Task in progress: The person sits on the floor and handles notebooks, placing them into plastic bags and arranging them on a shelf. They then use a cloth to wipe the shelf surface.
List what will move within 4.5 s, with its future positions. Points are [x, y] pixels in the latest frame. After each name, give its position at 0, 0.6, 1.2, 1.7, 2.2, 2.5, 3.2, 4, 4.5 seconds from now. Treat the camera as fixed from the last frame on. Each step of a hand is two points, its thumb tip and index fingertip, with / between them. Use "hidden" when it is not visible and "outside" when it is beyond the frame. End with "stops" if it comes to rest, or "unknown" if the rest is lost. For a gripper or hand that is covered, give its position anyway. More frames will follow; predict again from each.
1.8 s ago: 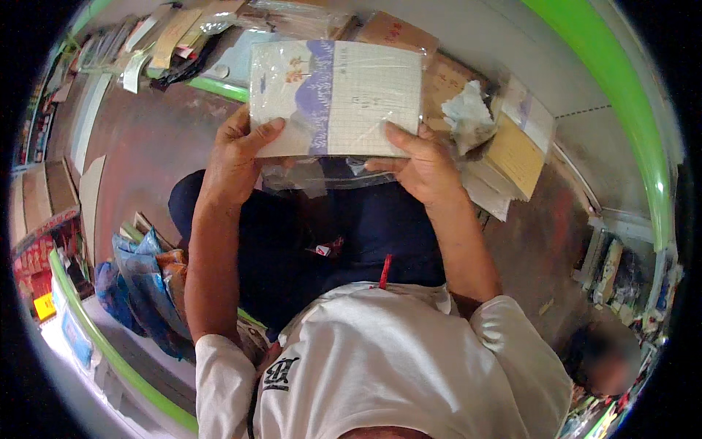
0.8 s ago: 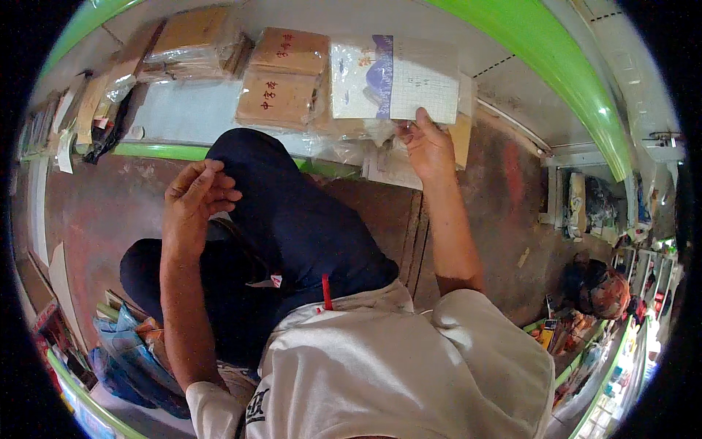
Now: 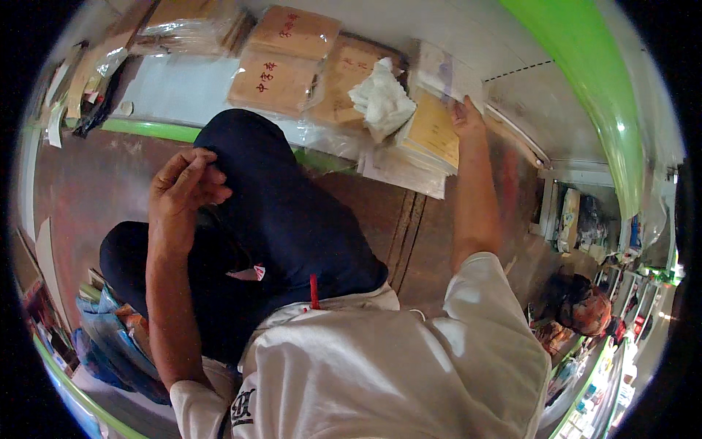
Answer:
crumpled white cloth: [382, 99] [382, 99] [382, 99] [368, 92] [366, 90] [357, 113] [280, 105] [207, 105] [135, 105]
left hand: [198, 158]/[210, 159] [196, 172]/[207, 174] [172, 190]/[183, 188] [123, 217]/[133, 208] [132, 221]/[141, 213] [125, 252]/[132, 241] [129, 315]/[111, 309] [195, 279]/[188, 258] [123, 261]/[124, 239]
right hand: [468, 93]/[465, 92] [465, 103]/[457, 107] [455, 102]/[450, 96] [369, 106]/[379, 82] [372, 88]/[380, 71] [362, 129]/[362, 112] [345, 132]/[341, 128] [203, 94]/[196, 90] [138, 95]/[136, 88]

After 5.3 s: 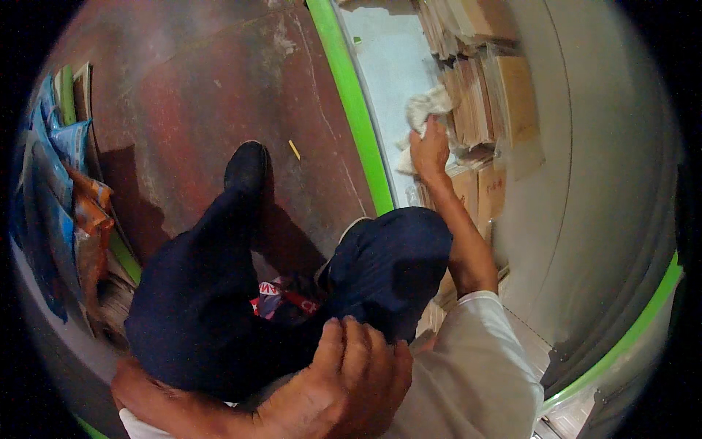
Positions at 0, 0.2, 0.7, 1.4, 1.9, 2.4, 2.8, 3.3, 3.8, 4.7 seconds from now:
crumpled white cloth: [423, 119] [407, 113] [381, 52] [387, 27] [388, 30] [378, 32] [383, 22] [386, 21] [317, 15] [409, 67]
small white paper scrap: [351, 28] [351, 28] [351, 28] [351, 28] [290, 15] [273, 30] stops
left hand: [370, 396]/[397, 346] [376, 393]/[403, 344] [387, 385]/[411, 335] [401, 372]/[412, 324] [400, 366]/[409, 321] [399, 371]/[406, 325] [399, 368]/[403, 319] [407, 368]/[405, 322] [407, 371]/[400, 328] [388, 365]/[383, 334]
right hand: [416, 132]/[427, 114] [416, 128]/[425, 111] [398, 62]/[401, 48] [396, 28]/[397, 22] [401, 31]/[407, 26] [382, 35]/[389, 23] [389, 15]/[400, 11] [389, 13]/[403, 10] [319, 21]/[317, 9] [421, 61]/[428, 53]

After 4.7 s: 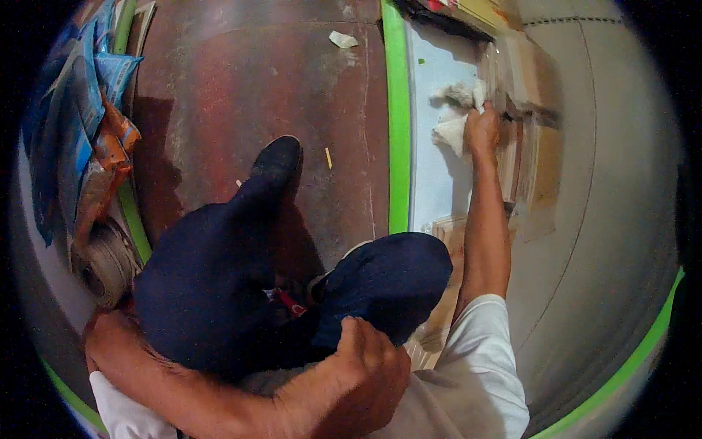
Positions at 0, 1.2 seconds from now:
crumpled white cloth: [458, 112] [453, 173]
left hand: [372, 382]/[376, 352] [412, 361]/[412, 344]
right hand: [471, 110]/[479, 104] [473, 181]/[471, 164]

